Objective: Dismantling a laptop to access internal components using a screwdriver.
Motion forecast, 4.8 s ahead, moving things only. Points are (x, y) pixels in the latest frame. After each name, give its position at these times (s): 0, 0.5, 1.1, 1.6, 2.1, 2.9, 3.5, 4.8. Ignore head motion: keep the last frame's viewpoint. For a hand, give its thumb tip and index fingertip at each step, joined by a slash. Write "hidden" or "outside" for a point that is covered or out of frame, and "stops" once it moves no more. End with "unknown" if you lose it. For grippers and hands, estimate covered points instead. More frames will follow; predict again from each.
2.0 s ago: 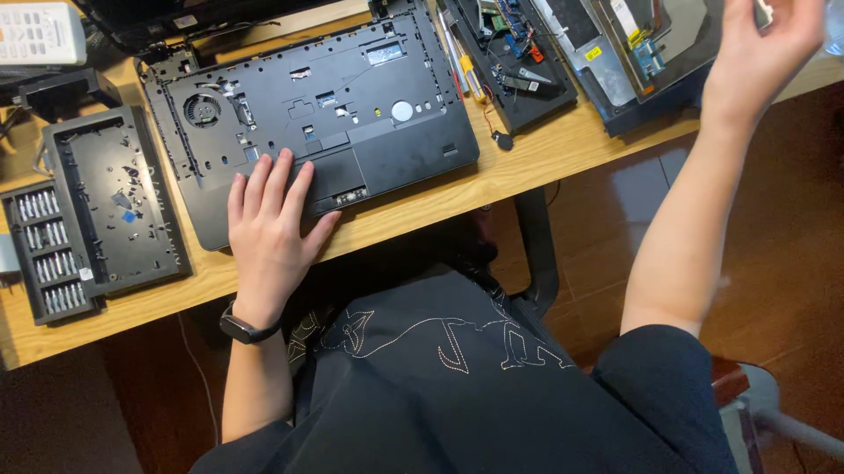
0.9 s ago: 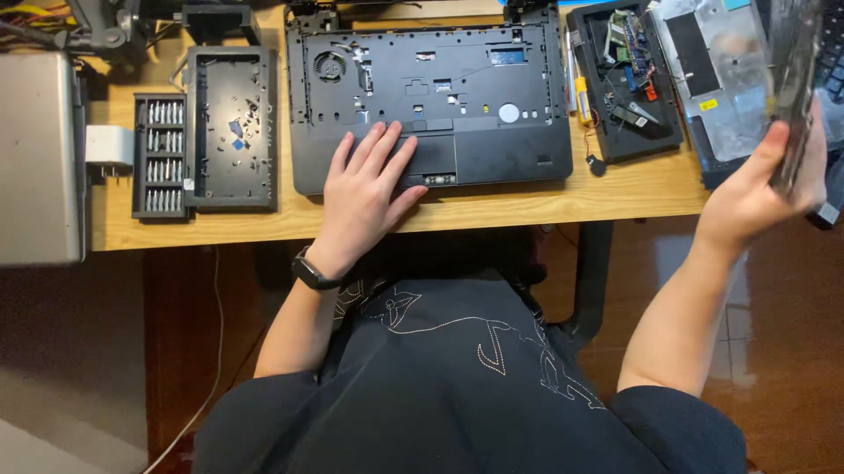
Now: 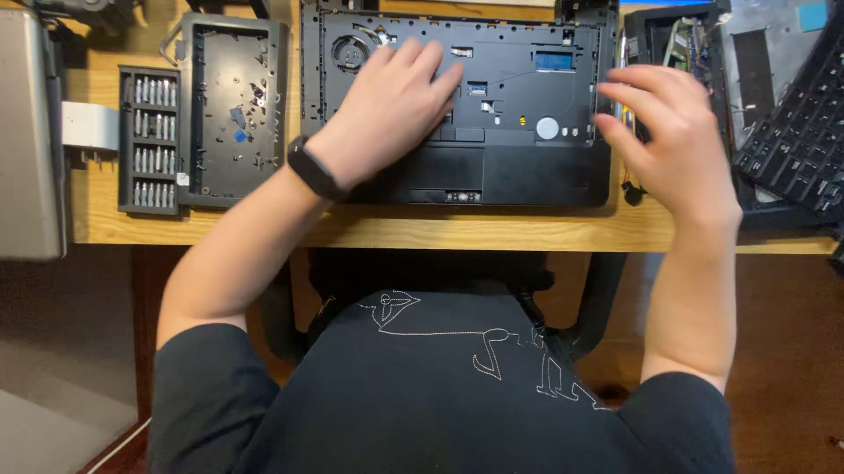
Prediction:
yellow and blue screwdriver: (629, 118) (629, 118) (629, 118) (629, 118) (629, 104) (673, 34) outside (526, 47)
left hand: (446, 110)/(452, 74) (444, 96)/(454, 55) (453, 83)/(464, 56) (449, 80)/(454, 67) (449, 82)/(453, 67) (446, 70)/(455, 55) (443, 69)/(452, 46) (443, 68)/(453, 42)
right hand: (606, 123)/(612, 96) (663, 79)/(666, 57) (633, 112)/(647, 83) (650, 90)/(662, 82) (622, 113)/(640, 104) (663, 34)/(658, 29) (516, 3)/(519, 10) (497, 53)/(501, 47)

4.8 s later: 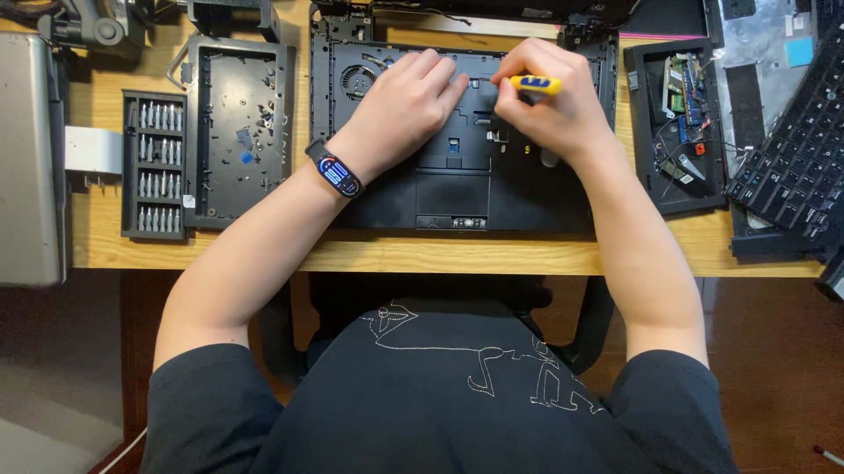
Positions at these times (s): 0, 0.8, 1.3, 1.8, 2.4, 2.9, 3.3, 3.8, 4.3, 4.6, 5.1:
yellow and blue screwdriver: (530, 83) (504, 128) (515, 119) (516, 119) (516, 120) (515, 122) (517, 122) (581, 78) (559, 84) stops
left hand: (448, 99)/(458, 74) (447, 99)/(449, 84) (447, 104)/(459, 81) (443, 103)/(458, 81) (441, 102)/(451, 84) (443, 106)/(453, 88) (441, 102)/(456, 86) (438, 102)/(459, 86) (439, 102)/(458, 89) stops
right hand: (501, 87)/(506, 81) (497, 114)/(487, 95) (512, 109)/(492, 91) (505, 106)/(498, 95) (504, 104)/(498, 95) (506, 108)/(493, 92) (506, 109)/(490, 90) (548, 64)/(533, 73) (523, 80)/(512, 86) stops

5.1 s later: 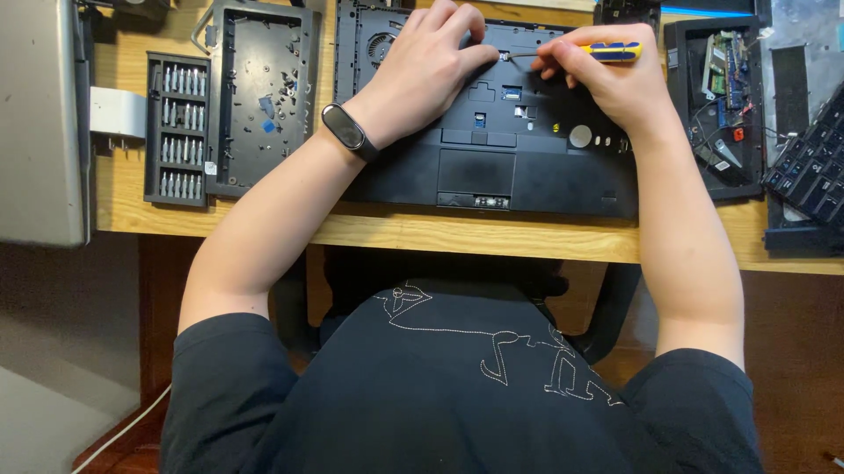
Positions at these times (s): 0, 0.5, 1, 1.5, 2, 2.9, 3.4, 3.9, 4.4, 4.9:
yellow and blue screwdriver: (599, 51) (599, 53) (595, 52) (593, 54) (590, 57) (589, 57) (596, 55) (628, 66) (541, 131) (520, 114)
left hand: (469, 68)/(489, 56) (468, 69)/(487, 57) (466, 68)/(486, 56) (466, 69)/(485, 59) (464, 70)/(486, 59) (463, 69)/(485, 53) (464, 71)/(486, 56) (473, 107)/(497, 97) (469, 97)/(490, 87) (464, 96)/(489, 89)
right hand: (557, 48)/(544, 51) (558, 47)/(544, 54) (553, 48)/(541, 52) (552, 50)/(540, 53) (549, 51)/(537, 55) (549, 49)/(537, 58) (556, 51)/(543, 58) (576, 61)/(573, 95) (537, 136)/(515, 107) (525, 127)/(525, 99)

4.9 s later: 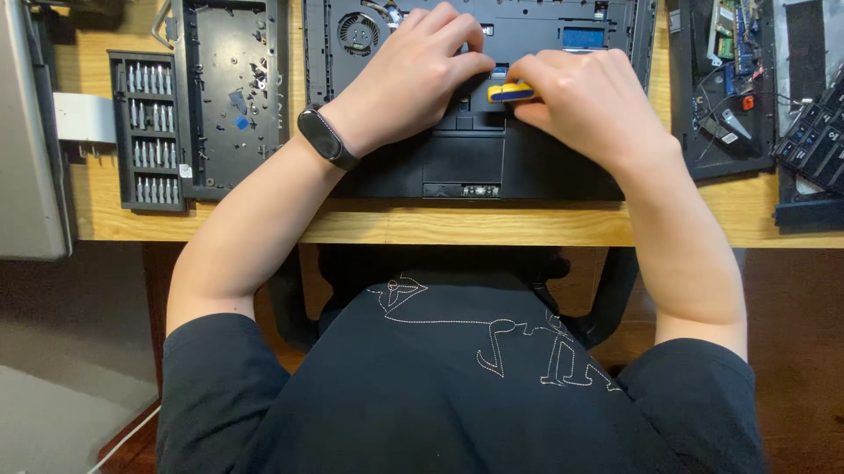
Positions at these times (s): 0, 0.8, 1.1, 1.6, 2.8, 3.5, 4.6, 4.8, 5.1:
yellow and blue screwdriver: (514, 92) (515, 85) (534, 82) (538, 80) (528, 70) (531, 69) (540, 67) stops
left hand: (453, 76)/(480, 66) (458, 85)/(472, 93) (456, 87)/(475, 93) (458, 89)/(475, 93) (479, 89)/(499, 81) (478, 89)/(496, 79) (475, 84)/(505, 73) (475, 85)/(504, 74) (483, 88)/(499, 76)
right hand: (520, 106)/(519, 77) (524, 100)/(526, 72) (532, 94)/(533, 73) (537, 92)/(535, 70) (523, 91)/(516, 61) (524, 90)/(527, 61) (532, 87)/(533, 55) stops

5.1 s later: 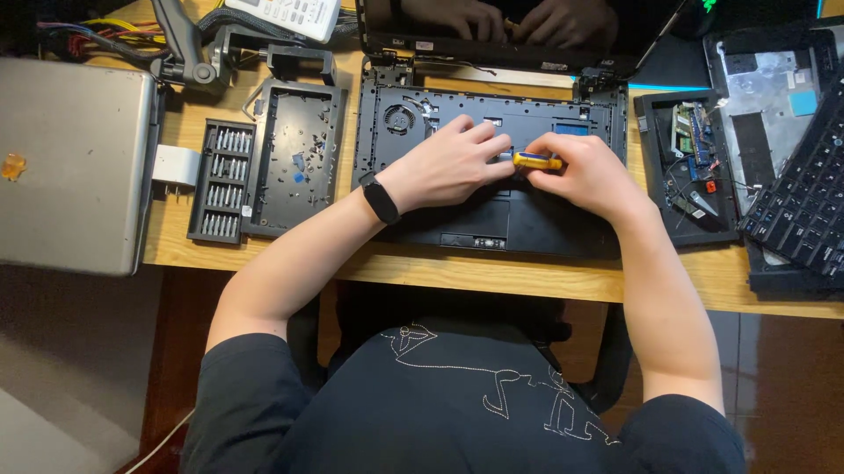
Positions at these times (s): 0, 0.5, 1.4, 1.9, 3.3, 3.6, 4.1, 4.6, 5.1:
yellow and blue screwdriver: (537, 161) (535, 166) (539, 190) (547, 171) (525, 189) (522, 187) (549, 174) (575, 233) (572, 229)
left hand: (493, 176)/(505, 167) (486, 174)/(505, 167) (485, 178)/(505, 169) (481, 176)/(499, 171) (475, 174)/(493, 168) (473, 175)/(492, 168) (473, 175)/(492, 168) (477, 263)/(503, 202) (471, 268)/(502, 207)
right hand: (530, 177)/(531, 154) (529, 179)/(526, 156) (540, 199)/(516, 171) (533, 176)/(526, 160) (529, 187)/(518, 175) (528, 184)/(521, 173) (539, 185)/(526, 164) (551, 260)/(560, 205) (549, 265)/(553, 203)

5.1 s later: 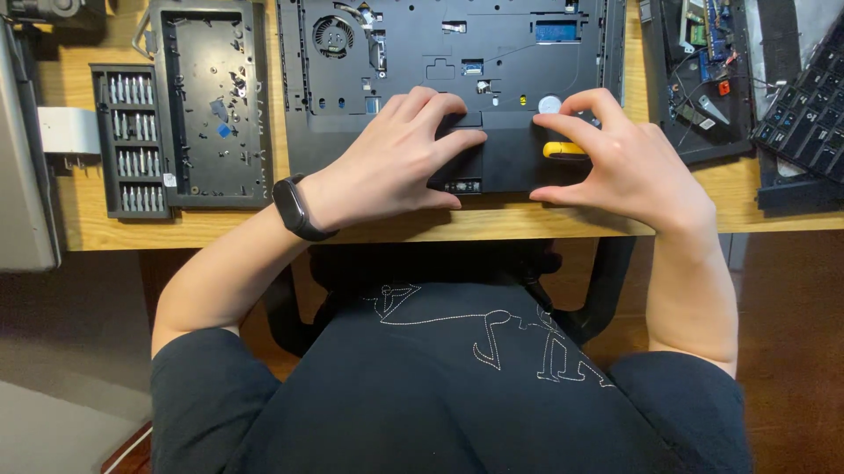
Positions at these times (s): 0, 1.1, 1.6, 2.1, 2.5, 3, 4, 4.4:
yellow and blue screwdriver: (564, 150) (586, 62) (572, 33) (509, 96) (515, 91) (506, 84) (519, 96) (518, 96)
left hand: (448, 208)/(479, 132) (467, 202)/(480, 137) (481, 185)/(481, 115) (447, 116)/(465, 93) (448, 118)/(468, 91) (462, 114)/(477, 100) (459, 110)/(485, 89) (456, 105)/(482, 88)
right hand: (537, 196)/(541, 119) (547, 92)/(563, 61) (557, 44)/(579, 33) (512, 110)/(489, 82) (504, 97)/(495, 75) (500, 98)/(501, 77) (506, 107)/(495, 82) (509, 108)/(495, 84)

